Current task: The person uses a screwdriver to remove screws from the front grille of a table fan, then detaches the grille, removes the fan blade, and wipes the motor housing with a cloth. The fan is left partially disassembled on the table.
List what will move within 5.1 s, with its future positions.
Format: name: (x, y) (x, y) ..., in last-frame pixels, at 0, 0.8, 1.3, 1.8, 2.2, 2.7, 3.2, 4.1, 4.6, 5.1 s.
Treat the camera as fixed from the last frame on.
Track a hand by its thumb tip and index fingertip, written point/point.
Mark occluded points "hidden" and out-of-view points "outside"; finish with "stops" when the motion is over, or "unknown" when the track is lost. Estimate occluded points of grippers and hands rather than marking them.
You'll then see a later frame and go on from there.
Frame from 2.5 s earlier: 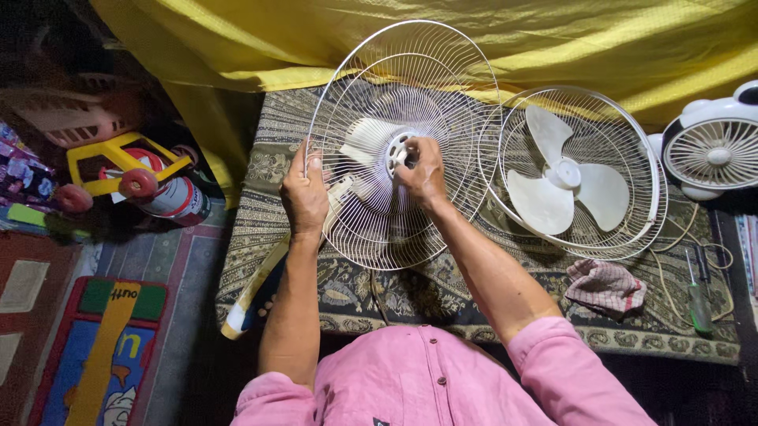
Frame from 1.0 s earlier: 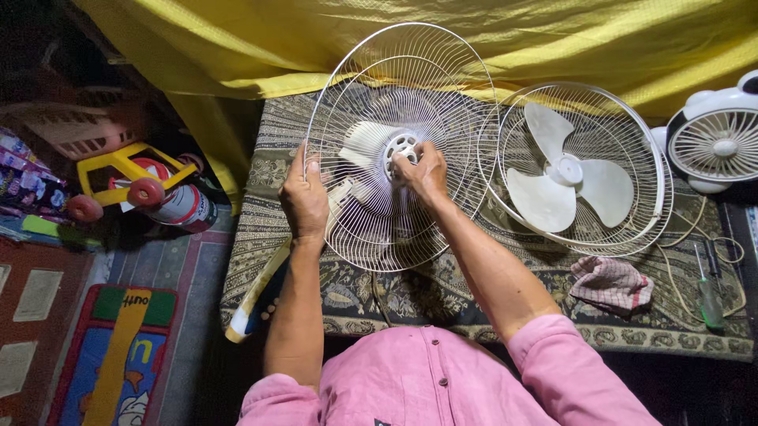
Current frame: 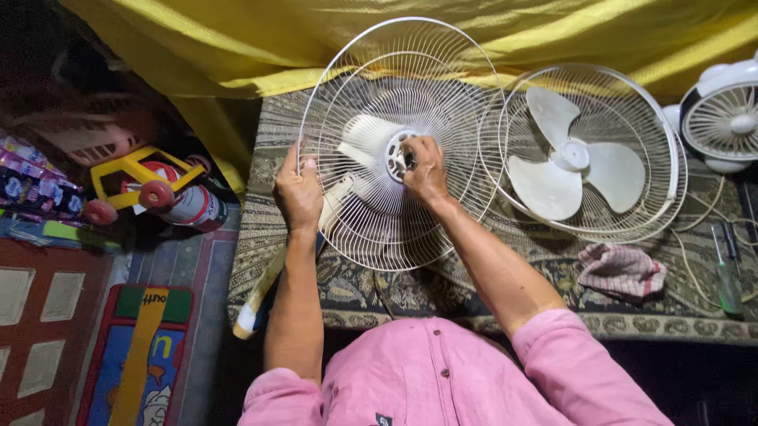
white wire rear fan grille: (399, 144) (421, 187) (420, 175) (410, 170) (411, 173) (479, 173) (561, 161) (584, 142) (591, 146) (591, 146)
white plastic lock nut: (405, 157) (430, 202) (436, 202) (474, 198) (515, 204) (585, 208) (657, 172) (588, 165) (598, 164) (591, 175)
fan body with white motor housing and blue panel: (280, 258) (338, 216) (336, 212) (353, 199) stops
pink checked cloth: (621, 271) (621, 271) (621, 271) (621, 271) (621, 271) (621, 271) (621, 271) (621, 271) (621, 271) (639, 250)
left hand: (312, 159)/(302, 137) (329, 206)/(321, 186) (324, 219)/(311, 196) (308, 215)/(299, 195) (311, 218)/(298, 197) (378, 213)/(365, 190) (458, 180)/(449, 168) (516, 154)/(489, 134) (603, 181)/(598, 171) (631, 249)/(645, 230)
right hand: (400, 168)/(405, 148) (430, 201)/(438, 185) (434, 214)/(450, 188) (474, 207)/(491, 192) (510, 214)/(530, 201) (574, 217)/(597, 205) (644, 182)/(669, 170) (591, 175)/(605, 154) (625, 170)/(630, 159) (652, 242)/(649, 231)

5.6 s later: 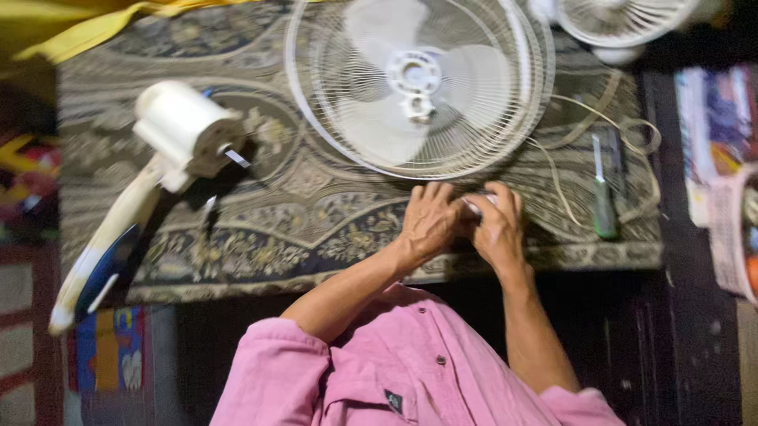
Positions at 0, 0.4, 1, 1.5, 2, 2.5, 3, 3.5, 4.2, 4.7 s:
fan body with white motor housing and blue panel: (140, 189) (140, 189) (140, 189) (156, 233) (169, 213) (170, 212) (164, 232) (162, 215) stops
pink checked cloth: (471, 211) (382, 235) (237, 235) (260, 235) (297, 213) (295, 208) (280, 210) (271, 199) (253, 143) (241, 182)
left hand: (459, 222)/(459, 206) (372, 242)/(372, 222) (244, 208)/(255, 193) (176, 210)/(144, 184) (186, 205)/(174, 189) (186, 204)/(183, 179) (198, 231)/(202, 193) (203, 224)/(215, 195) (221, 222)/(220, 200) (227, 220)/(222, 196)
right hand: (476, 216)/(468, 194) (390, 238)/(384, 221) (252, 268)/(235, 209) (265, 223)/(270, 195) (317, 187)/(308, 171) (309, 182)/(304, 157) (283, 186)/(286, 159) (281, 209)/(282, 172) (266, 151)/(264, 134) (253, 203)/(242, 174)

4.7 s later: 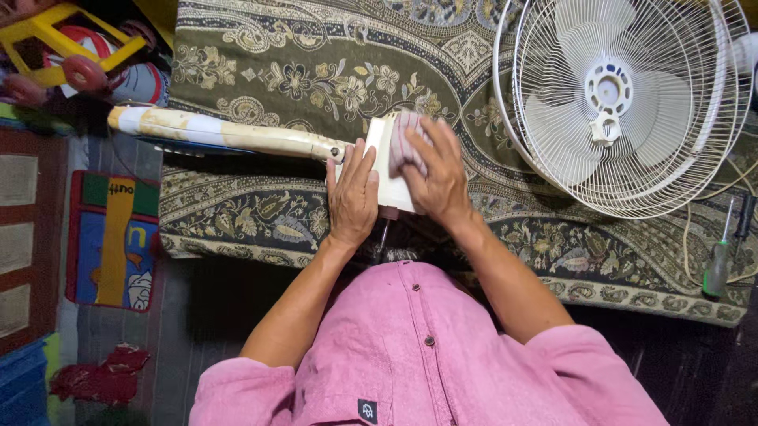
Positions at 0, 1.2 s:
pink checked cloth: (409, 142) (384, 156)
left hand: (372, 175)/(371, 148) (364, 175)/(356, 143)
right hand: (408, 165)/(411, 133) (386, 175)/(379, 147)

